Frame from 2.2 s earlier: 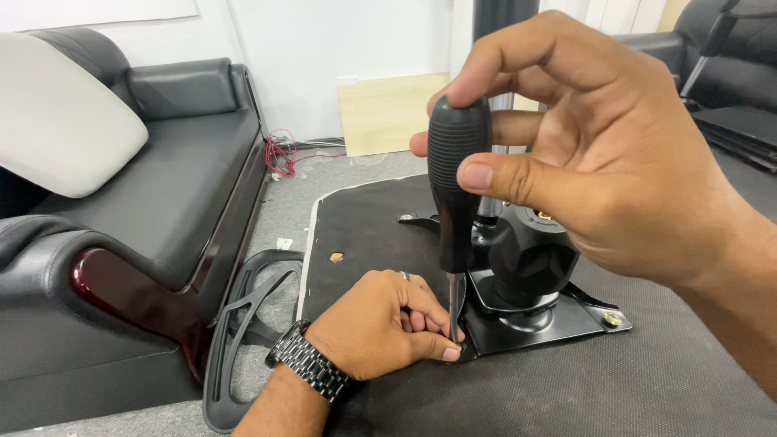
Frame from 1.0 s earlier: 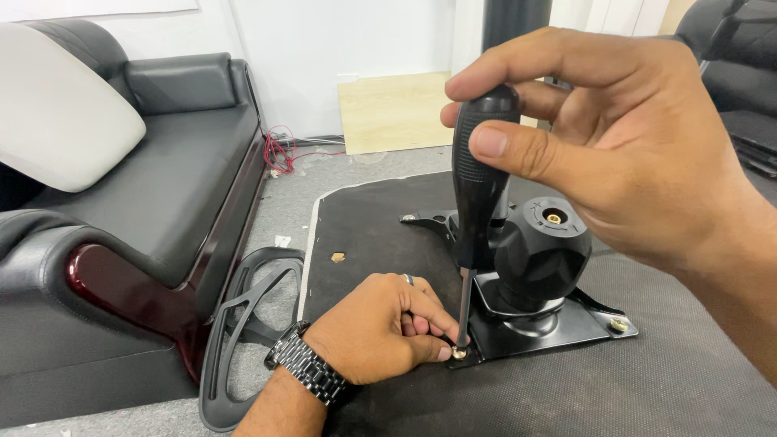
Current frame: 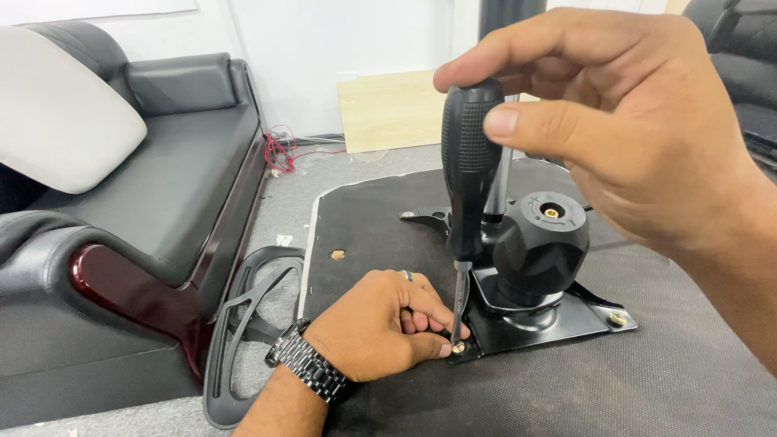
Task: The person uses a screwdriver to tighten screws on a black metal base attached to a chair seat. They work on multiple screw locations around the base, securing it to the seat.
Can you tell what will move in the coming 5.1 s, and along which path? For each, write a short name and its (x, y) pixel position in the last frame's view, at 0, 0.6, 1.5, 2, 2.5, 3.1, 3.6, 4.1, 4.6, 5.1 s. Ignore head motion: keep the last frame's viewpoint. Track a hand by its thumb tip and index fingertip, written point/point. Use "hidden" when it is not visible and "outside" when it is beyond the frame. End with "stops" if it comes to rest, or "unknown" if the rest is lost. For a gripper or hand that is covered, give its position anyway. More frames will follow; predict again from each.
black-handled screwdriver: (466, 212) (468, 208) (470, 209) (475, 206) (469, 204) (470, 203) (475, 206) (464, 202) (464, 201) (487, 198)
right hand: (493, 125)/(459, 77) (506, 118)/(480, 71) (483, 132)/(477, 77) (498, 117)/(477, 53) (506, 111)/(485, 59) (505, 108)/(476, 71) (501, 99)/(486, 68) (500, 88)/(481, 72) (476, 109)/(470, 68) (519, 106)/(475, 69)

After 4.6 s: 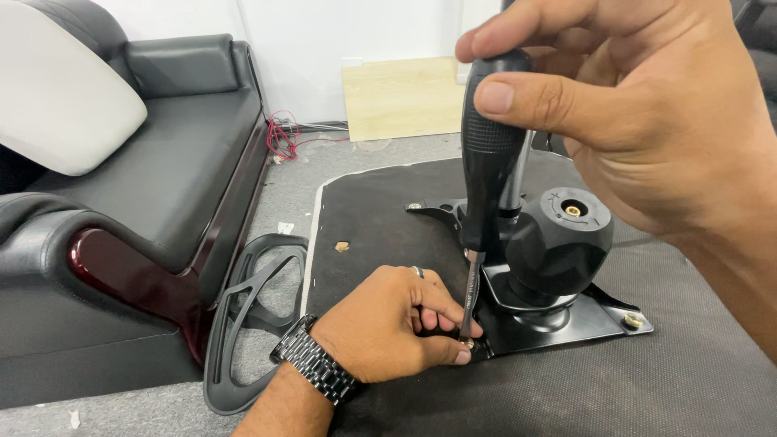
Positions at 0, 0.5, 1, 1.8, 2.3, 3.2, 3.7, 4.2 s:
black-handled screwdriver: (483, 197) (507, 194) (495, 193) (483, 193) (489, 189) (483, 192) (495, 187) (488, 185)
right hand: (500, 99)/(496, 52) (547, 96)/(501, 54) (502, 106)/(495, 56) (509, 87)/(500, 62) (524, 77)/(495, 51) (514, 85)/(485, 78) (540, 63)/(516, 86) (533, 63)/(512, 92)

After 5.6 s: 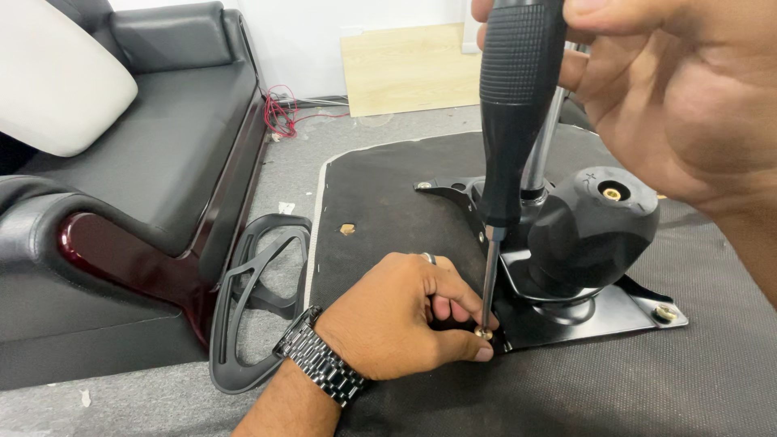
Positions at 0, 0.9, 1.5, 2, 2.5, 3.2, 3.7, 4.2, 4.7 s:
right hand: (571, 8)/(530, 32) (538, 27)/(510, 27) (539, 24)/(519, 48) (557, 23)/(525, 40) (543, 39)/(511, 34) (540, 22)/(491, 17) (553, 33)/(516, 41) (546, 26)/(520, 50) (547, 29)/(508, 32)

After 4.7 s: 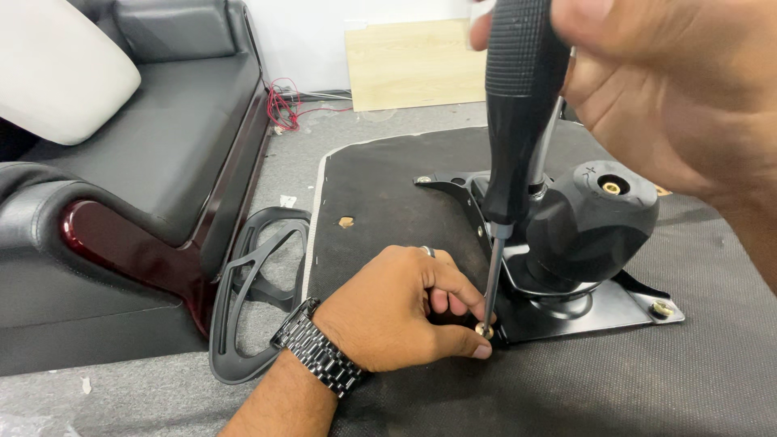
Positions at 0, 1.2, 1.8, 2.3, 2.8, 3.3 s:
black-handled screwdriver: (512, 161) (727, 122) (624, 131) (619, 101) (649, 98) (638, 92)
chair seat with black metal base: (566, 280) (566, 280) (568, 298) (537, 262) (570, 246) (579, 288)
small metal screw: (484, 330) (450, 242) (406, 304) (492, 316) hidden hidden
left hand: (485, 359)/(481, 326) (450, 253)/(461, 243) (405, 320)/(398, 305) (498, 319)/(477, 323) (314, 150)/(310, 162) (198, 315)/(246, 329)
right hand: (556, 18)/(515, 22) outside/(609, 26) (519, 52)/outside (510, 32)/(535, 35) (593, 14)/outside (590, 13)/outside

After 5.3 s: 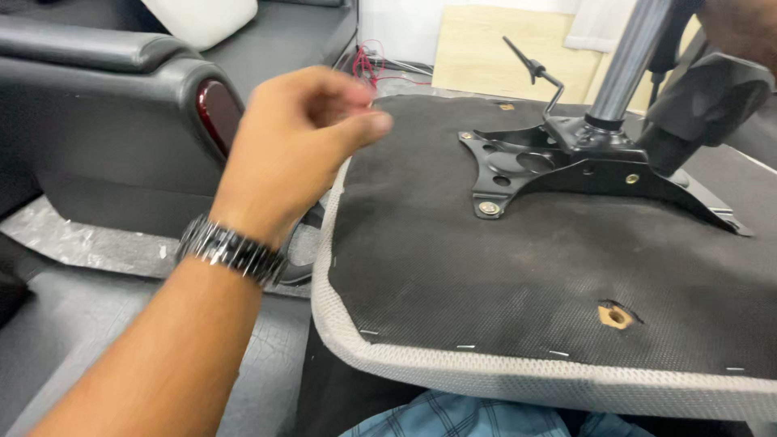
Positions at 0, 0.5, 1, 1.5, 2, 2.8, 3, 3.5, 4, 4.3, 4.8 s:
black-handled screwdriver: (665, 51) (637, 46) (606, 41) (603, 63) (556, 60) (528, 61) (524, 58) (532, 69) (507, 57) (529, 64) (540, 57)
small metal screw: (488, 208) (488, 208) (488, 208) (500, 204) (483, 207) (483, 212) (482, 209) (479, 221) (475, 212) (477, 217) (482, 216)
left hand: (377, 129)/(367, 113) (479, 217)/(487, 192) (484, 212)/(491, 192) (487, 204)/(489, 192) (475, 208)/(482, 193) (478, 209)/(482, 194) (478, 210)/(479, 196) (476, 206)/(480, 193) (470, 213)/(474, 198) (474, 209)/(474, 195) (473, 212)/(479, 194)
right hand: outside outside outside outside/(719, 1) outside outside outside outside/(603, 4) outside outside outside

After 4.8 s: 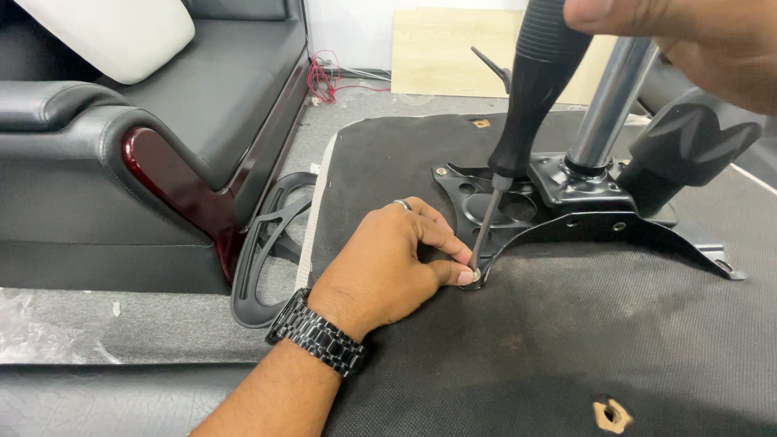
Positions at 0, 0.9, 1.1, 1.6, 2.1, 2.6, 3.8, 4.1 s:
black-handled screwdriver: (524, 115) (511, 117) (521, 117) (513, 111) (508, 109) (492, 108) (505, 100) (501, 93)
right hand: (560, 37)/(555, 26) (543, 51)/(540, 34) (549, 49)/(546, 33) (570, 41)/(565, 28) (541, 16)/outside (492, 44)/outside (510, 13)/outside outside

